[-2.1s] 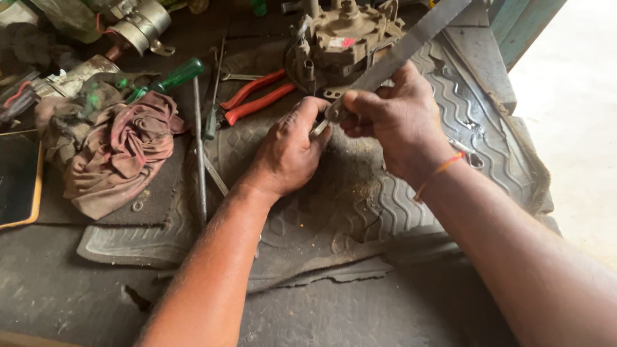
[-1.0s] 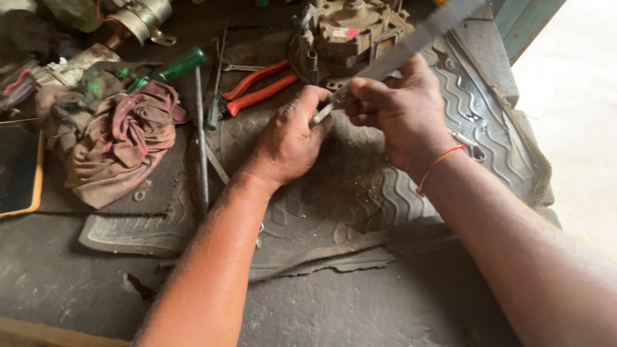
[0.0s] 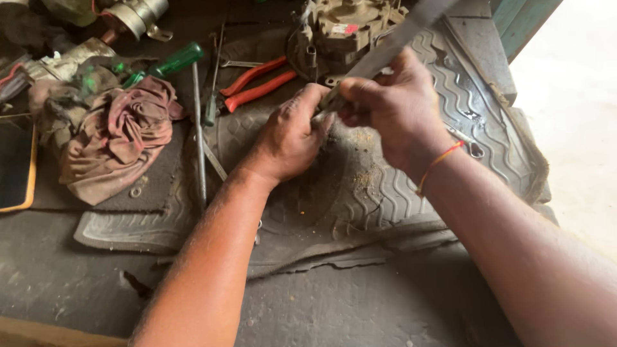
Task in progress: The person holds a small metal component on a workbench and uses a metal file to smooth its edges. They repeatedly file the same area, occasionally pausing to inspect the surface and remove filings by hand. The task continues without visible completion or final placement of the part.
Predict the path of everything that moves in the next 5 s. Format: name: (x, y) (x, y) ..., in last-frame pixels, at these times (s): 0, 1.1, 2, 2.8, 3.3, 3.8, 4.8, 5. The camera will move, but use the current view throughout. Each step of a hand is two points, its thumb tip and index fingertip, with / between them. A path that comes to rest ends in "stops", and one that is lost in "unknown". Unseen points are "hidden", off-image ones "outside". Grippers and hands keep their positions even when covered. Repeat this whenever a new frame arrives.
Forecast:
long flat metal file blade: (395, 44) (434, 34) (425, 37) (399, 46) (401, 43) (393, 45) (406, 36) (389, 38)
right hand: (347, 83)/(361, 57) (368, 71)/(381, 52) (364, 70)/(386, 46) (351, 73)/(370, 43) (350, 77)/(367, 48) (347, 76)/(364, 41) (358, 75)/(379, 36) (344, 86)/(360, 51)

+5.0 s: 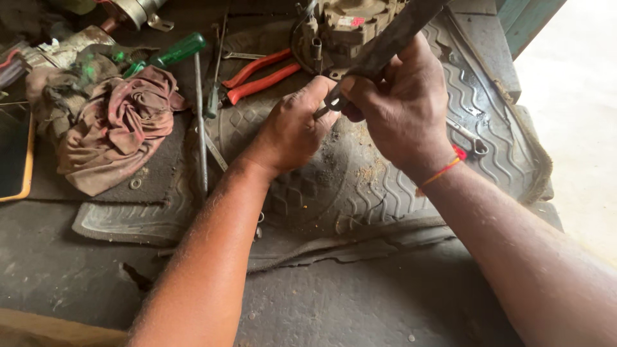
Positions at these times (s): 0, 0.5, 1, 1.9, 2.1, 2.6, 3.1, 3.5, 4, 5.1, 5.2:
long flat metal file blade: (397, 37) (404, 39) (418, 36) (405, 38) (425, 36) (429, 32) (413, 43) (413, 50) (414, 48) (460, 32) (455, 32)
small metal component: (321, 113) (328, 113) (328, 112) (321, 109) (327, 104) (330, 106) (323, 110) (321, 113) (324, 113) (326, 101) (330, 106)
right hand: (350, 84)/(368, 49) (360, 77)/(378, 46) (361, 76)/(372, 62) (351, 82)/(363, 71) (364, 67)/(382, 49) (367, 70)/(369, 58) (356, 81)/(361, 75) (356, 79)/(351, 74) (359, 73)/(355, 72) (394, 58)/(397, 58) (389, 60)/(389, 59)

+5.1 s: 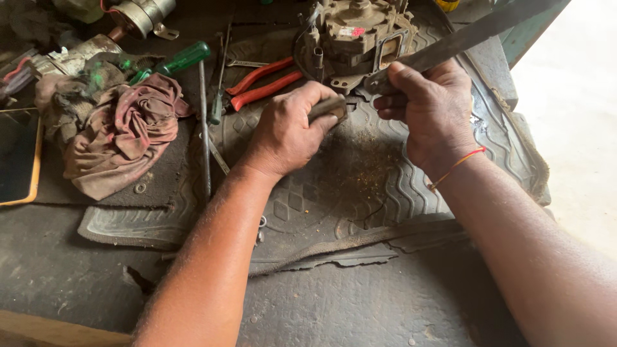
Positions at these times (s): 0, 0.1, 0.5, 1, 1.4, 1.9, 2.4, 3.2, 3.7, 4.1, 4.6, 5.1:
long flat metal file blade: (459, 40) (454, 40) (453, 45) (437, 45) (432, 43) (431, 41) (439, 42) (415, 49) (406, 48) (409, 49) (414, 45) (410, 49)
right hand: (394, 66)/(398, 66) (390, 67)/(390, 66) (373, 82)/(380, 73) (366, 80)/(371, 73) (364, 81)/(370, 73) (359, 85)/(367, 77) (366, 79)/(376, 74) (355, 85)/(361, 79) (344, 98)/(354, 89) (353, 86)/(362, 79) (348, 95)/(361, 88) (346, 97)/(356, 89)

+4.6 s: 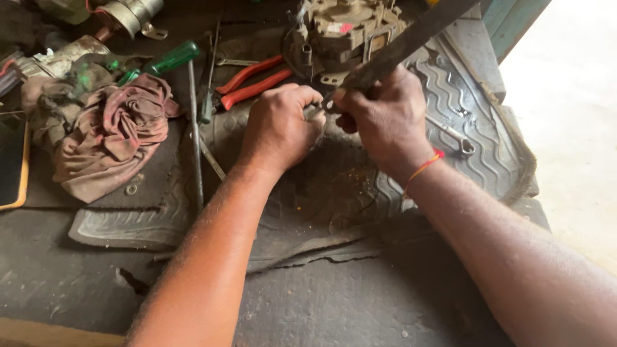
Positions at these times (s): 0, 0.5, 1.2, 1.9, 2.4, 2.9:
long flat metal file blade: (405, 44) (401, 48) (397, 51) (382, 54) (439, 41) (430, 42)
right hand: (340, 94)/(353, 87) (338, 96)/(348, 87) (338, 96)/(348, 85) (326, 100)/(331, 91) (370, 74)/(379, 68) (362, 79)/(372, 70)

